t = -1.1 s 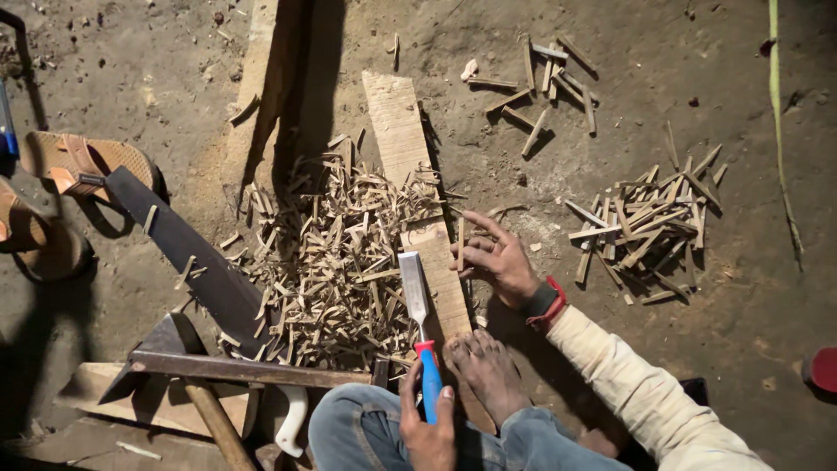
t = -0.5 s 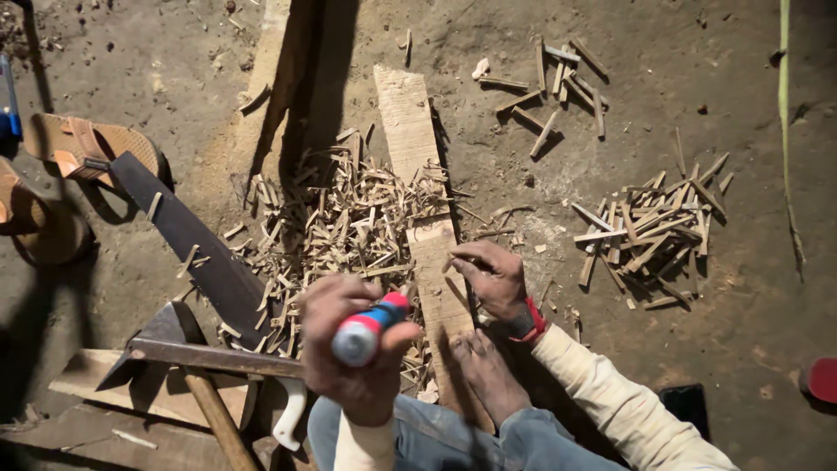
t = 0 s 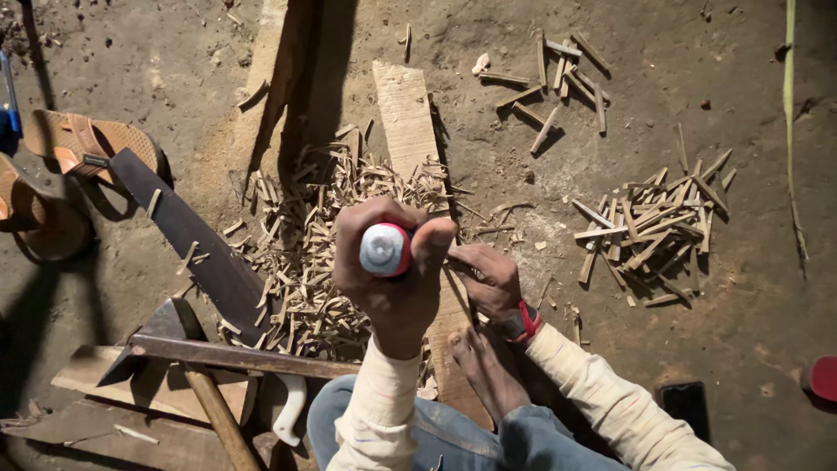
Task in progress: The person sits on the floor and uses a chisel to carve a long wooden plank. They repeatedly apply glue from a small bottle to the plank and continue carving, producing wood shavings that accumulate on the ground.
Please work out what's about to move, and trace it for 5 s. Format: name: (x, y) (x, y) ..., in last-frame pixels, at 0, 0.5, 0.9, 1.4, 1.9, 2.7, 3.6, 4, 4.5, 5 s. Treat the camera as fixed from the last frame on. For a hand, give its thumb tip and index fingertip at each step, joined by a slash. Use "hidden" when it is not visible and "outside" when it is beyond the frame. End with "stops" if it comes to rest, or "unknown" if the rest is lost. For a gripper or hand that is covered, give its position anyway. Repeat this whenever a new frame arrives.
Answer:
chisel with blue and red handle: (387, 250) (395, 245) (406, 251) (445, 255) (402, 309) (391, 381) (395, 373) (423, 351) (433, 347) (428, 296)
small thin wooden peg: hidden hidden hidden hidden (446, 243) (446, 224) (436, 231) (434, 239) (431, 238) hidden
left hand: (446, 224)/(403, 217) (452, 220)/(413, 215) (464, 225)/(422, 223) (501, 243)/(455, 227) (393, 345)/(371, 332) (408, 430)/(386, 401) (430, 429)/(394, 393) (446, 418)/(411, 375) (441, 396)/(425, 365) (438, 339)/(425, 318)
right hand: (452, 267)/(450, 250) (453, 272)/(448, 254) (454, 273)/(452, 259) (450, 266)/(450, 255) (451, 244)/(458, 215) (442, 259)/(440, 230) (451, 249)/(442, 232) (439, 257)/(446, 225) (436, 260)/(449, 219) (438, 261)/(454, 215)

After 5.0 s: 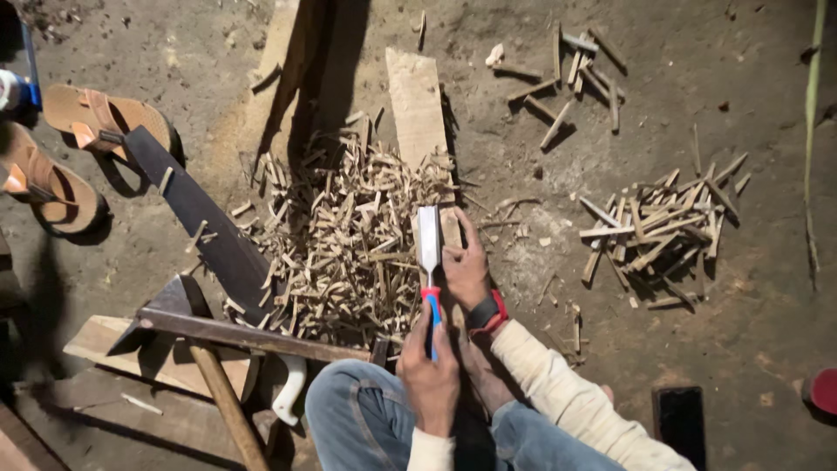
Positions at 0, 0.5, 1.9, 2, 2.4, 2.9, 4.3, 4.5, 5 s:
chisel with blue and red handle: (430, 287) (431, 284) (428, 297) (429, 287) (431, 272) (400, 308) (427, 309) (433, 315) (434, 293)
left hand: (438, 330)/(426, 308) (440, 327)/(427, 303) (434, 332)/(424, 313) (439, 322)/(427, 304) (439, 307)/(427, 287) (412, 353)/(397, 327) (426, 344)/(417, 320) (434, 356)/(424, 329) (437, 328)/(426, 307)
right hand: (442, 252)/(461, 207) (442, 254)/(458, 209) (437, 250)/(454, 208) (431, 248)/(456, 205) (445, 235)/(457, 192) (452, 238)/(451, 220) (436, 238)/(431, 243) (445, 242)/(426, 240) (445, 244)/(427, 244)

